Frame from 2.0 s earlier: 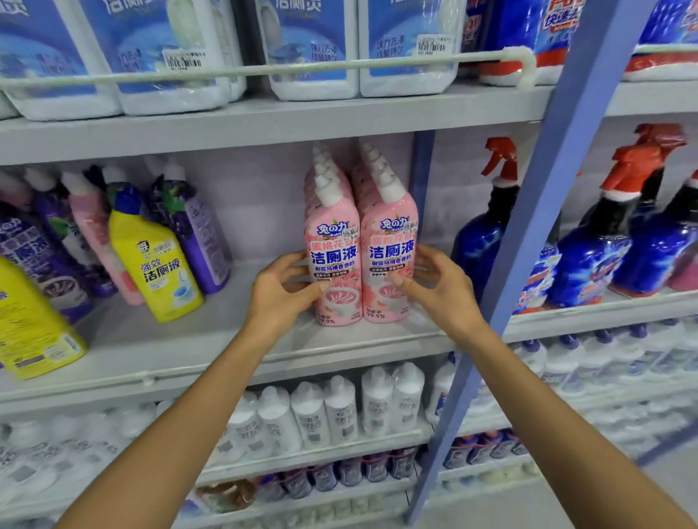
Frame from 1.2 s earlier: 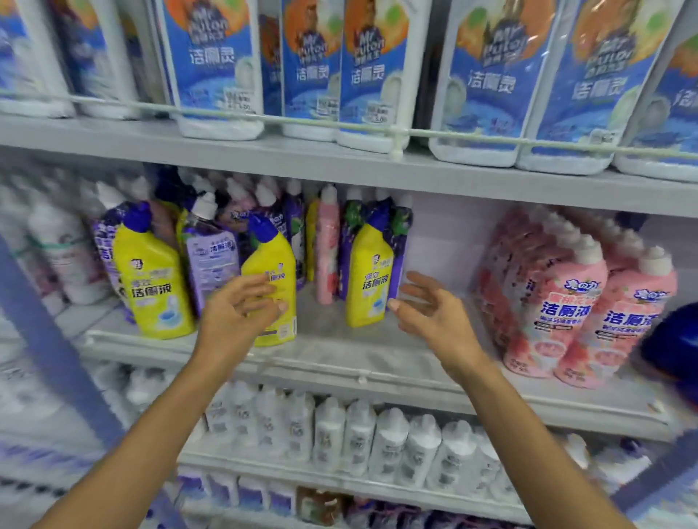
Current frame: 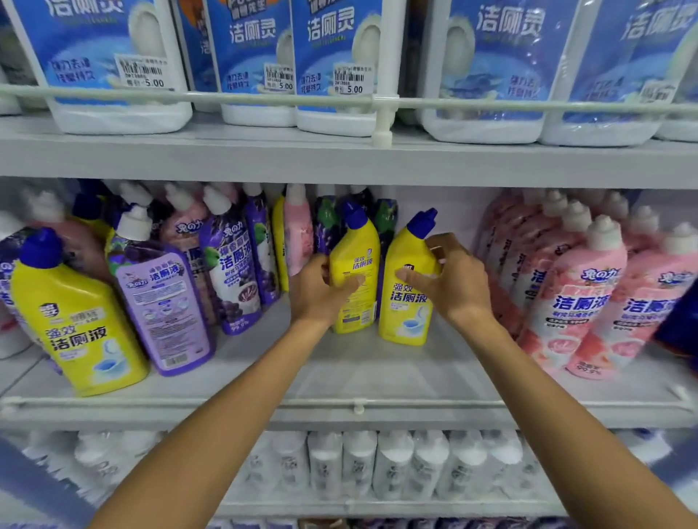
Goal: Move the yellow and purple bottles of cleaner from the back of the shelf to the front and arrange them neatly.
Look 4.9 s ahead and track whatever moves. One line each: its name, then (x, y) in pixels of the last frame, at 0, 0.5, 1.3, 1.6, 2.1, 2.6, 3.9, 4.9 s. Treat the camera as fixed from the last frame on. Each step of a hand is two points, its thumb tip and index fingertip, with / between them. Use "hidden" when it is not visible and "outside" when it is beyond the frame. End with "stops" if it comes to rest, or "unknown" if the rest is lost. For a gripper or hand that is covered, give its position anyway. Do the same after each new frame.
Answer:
yellow cleaner bottle with blue cap: (408, 286) (410, 285) (399, 249) stops
pink cleaner bottle with white cap: (298, 231) (298, 253) (180, 319) (134, 326) (142, 318) (137, 323) (138, 320) (404, 305)
dark purple cleaner bottle: (230, 265) (230, 265) (230, 265) (230, 265) (219, 270) (279, 265) (292, 264) (292, 264)
pink cleaner bottle with white cap: (188, 235) (188, 235) (188, 235) (188, 235) (188, 235) (188, 235) (219, 264) (473, 313)
left hand: (363, 276)/(340, 272) (310, 235)/(291, 224) (181, 309)/(179, 265) (133, 314)/(129, 269) (139, 317)/(139, 266) (133, 316)/(130, 260) (160, 313)/(146, 262) (408, 313)/(401, 283)
right hand: (397, 273)/(424, 247) (397, 272)/(425, 248) (395, 263)/(421, 245) (356, 290)/(374, 259) (193, 250)/(240, 219) (265, 250)/(279, 228) (212, 234)/(234, 218) (481, 307)/(504, 267)

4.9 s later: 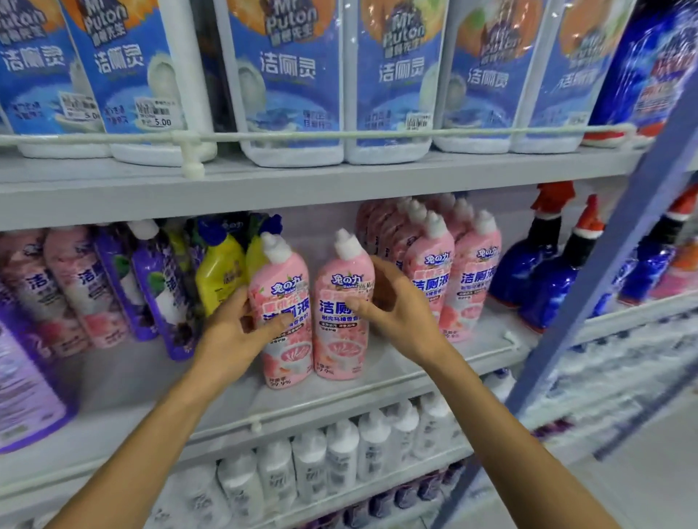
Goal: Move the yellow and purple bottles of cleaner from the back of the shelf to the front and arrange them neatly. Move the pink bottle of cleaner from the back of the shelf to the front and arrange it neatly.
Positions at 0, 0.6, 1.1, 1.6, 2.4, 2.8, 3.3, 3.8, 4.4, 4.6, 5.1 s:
pink cleaner bottle with white cap: (281, 314) (342, 268) (339, 249) (338, 247) (343, 249) (337, 239) hidden hidden hidden hidden hidden
pink cleaner bottle with white cap: (342, 309) (394, 298) (383, 298) (379, 299) (371, 290) (360, 278) (350, 257) stops
yellow cleaner bottle with blue cap: outside outside outside outside outside outside outside outside outside outside (74, 347)
light purple cleaner bottle: outside outside outside outside outside outside outside outside outside outside (120, 334)
left hand: (291, 320)/(280, 293) (347, 266)/(326, 249) (345, 247)/(332, 228) (339, 250)/(326, 236) (346, 262)/(333, 245) (310, 297)/(303, 267) (211, 354)/(192, 314) (75, 395)/(59, 368) outside outside (89, 345)/(43, 348)
right hand: (350, 302)/(367, 263) (390, 313)/(416, 270) (363, 324)/(409, 291) (359, 326)/(403, 298) (354, 315)/(398, 290) (347, 302)/(379, 284) (339, 282)/(366, 271) (289, 307)/(307, 283) outside/(21, 316) outside/(14, 322) (147, 319)/(169, 297)

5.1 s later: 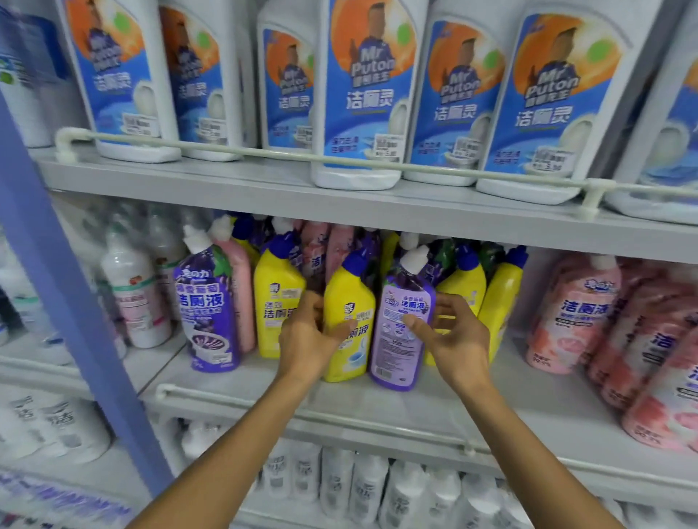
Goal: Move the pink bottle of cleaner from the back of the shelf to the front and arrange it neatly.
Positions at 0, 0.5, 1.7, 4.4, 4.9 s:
yellow cleaner bottle with blue cap: (348, 322) (409, 312) (413, 304) stops
light purple cleaner bottle: (401, 325) (460, 321) (466, 301) stops
dark purple cleaner bottle: (207, 305) (207, 305) (214, 310) (386, 323) (386, 323)
yellow cleaner bottle with blue cap: (278, 300) (278, 300) (278, 308) (466, 334) (466, 334)
pink cleaner bottle with white cap: (237, 284) (237, 284) (237, 284) (214, 295) (232, 313)
pink cleaner bottle with white cap: (314, 253) (314, 253) (314, 253) (318, 267) (312, 313)
left hand: (355, 323)/(326, 315) (415, 321)/(391, 310) (217, 305)/(193, 283) (229, 273)/(204, 250) (241, 314)/(236, 284)
right hand: (405, 317)/(427, 304) (464, 315)/(483, 304) (286, 303)/(299, 282) (329, 242)/(337, 245) (292, 291)/(332, 261)

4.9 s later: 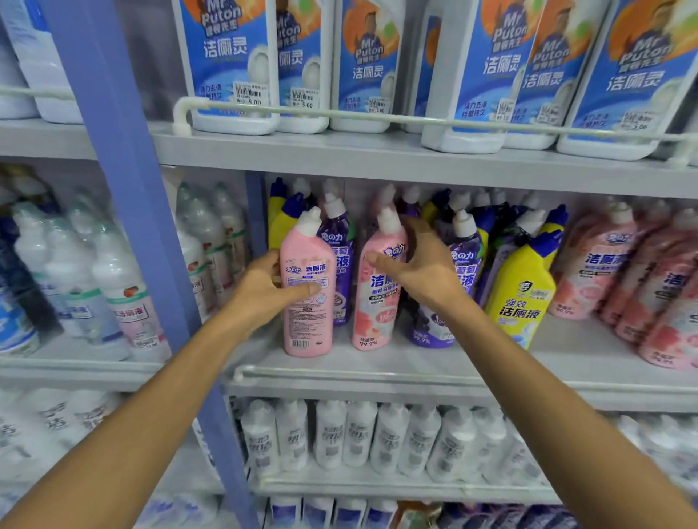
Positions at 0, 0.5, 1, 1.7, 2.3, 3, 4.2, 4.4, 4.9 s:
pink cleaner bottle with white cap: (308, 289) (373, 289) (596, 303) (622, 298) (628, 295) (613, 296) (604, 270) (608, 267) (630, 251)
pink cleaner bottle with white cap: (380, 284) (453, 282) (683, 301) (683, 312) (689, 313) (690, 313) (651, 297) (645, 294) (644, 288)
left hand: (316, 289)/(301, 262) (388, 292)/(367, 269) (626, 307)/(587, 282) (644, 277)/(615, 254) (672, 277)/(610, 250) (623, 294)/(592, 272) (599, 273)/(593, 275) (603, 267)/(598, 274) (610, 270)/(615, 269)
right hand: (369, 262)/(397, 231) (436, 276)/(488, 227) (668, 297)/outside (666, 311)/outside (669, 312)/outside (668, 312)/outside (633, 309)/(684, 296) (631, 310)/(686, 296) (633, 309)/(672, 297)

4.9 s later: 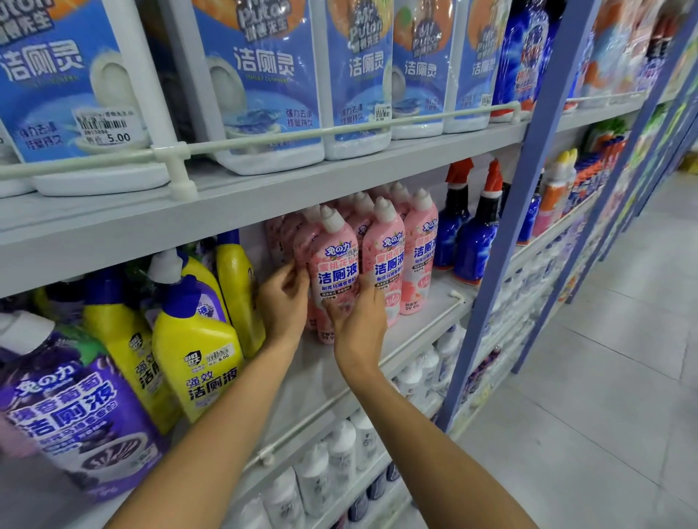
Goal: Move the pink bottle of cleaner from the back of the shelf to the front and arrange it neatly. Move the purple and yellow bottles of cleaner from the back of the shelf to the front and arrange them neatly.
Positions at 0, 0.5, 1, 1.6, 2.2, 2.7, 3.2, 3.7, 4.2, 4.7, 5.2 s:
left hand: (303, 270)/(309, 265) (314, 271)/(311, 268) (333, 286)/(315, 279) (371, 279)/(311, 265) (357, 285)/(320, 270) (382, 280)/(311, 272) (377, 282)/(323, 273) (355, 306)/(308, 277) outside/(81, 506) outside outside
right hand: (334, 301)/(355, 276) (332, 299)/(356, 279) (373, 282)/(387, 267) (396, 247)/(430, 206) (408, 240)/(424, 222) (397, 259)/(431, 219) (409, 251)/(430, 219) (439, 261)/(439, 232) (286, 388)/(269, 359) outside outside

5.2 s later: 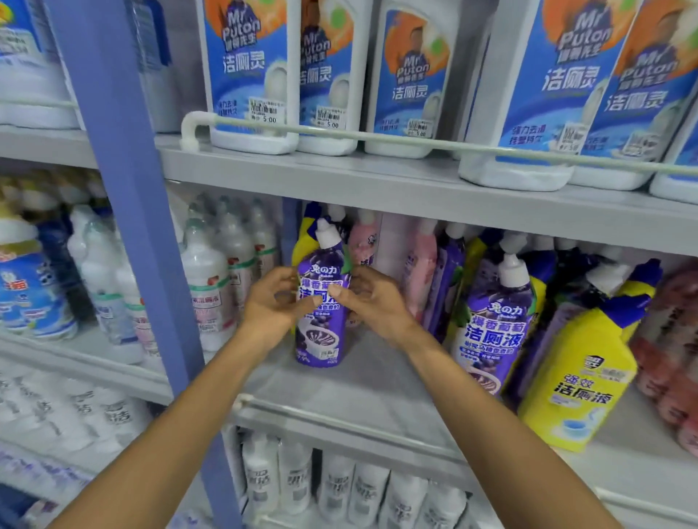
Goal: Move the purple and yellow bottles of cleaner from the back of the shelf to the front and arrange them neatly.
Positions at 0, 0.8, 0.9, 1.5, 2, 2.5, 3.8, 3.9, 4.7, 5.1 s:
dark purple cleaner bottle: (322, 300) (280, 297) (282, 297) (295, 282) (295, 282) (295, 282) (295, 282) hidden hidden hidden
pink cleaner bottle with white cap: (420, 270) (412, 279) (413, 280) (407, 316) (415, 320) (414, 329) outside outside outside outside
pink cleaner bottle with white cap: (362, 245) (362, 245) (362, 245) (356, 275) (368, 300) (357, 316) (671, 391) (695, 397) outside outside
left hand: (315, 303)/(304, 281) (285, 288)/(259, 264) (311, 283)/(288, 249) (379, 224)/(378, 232) (381, 244)/(379, 232) (367, 320)/(362, 299) outside outside outside outside
right hand: (335, 291)/(338, 279) (412, 216)/(425, 226) (408, 223)/(426, 228) (423, 247)/(423, 240) (432, 259)/(431, 249) (408, 314)/(430, 250) outside outside outside outside

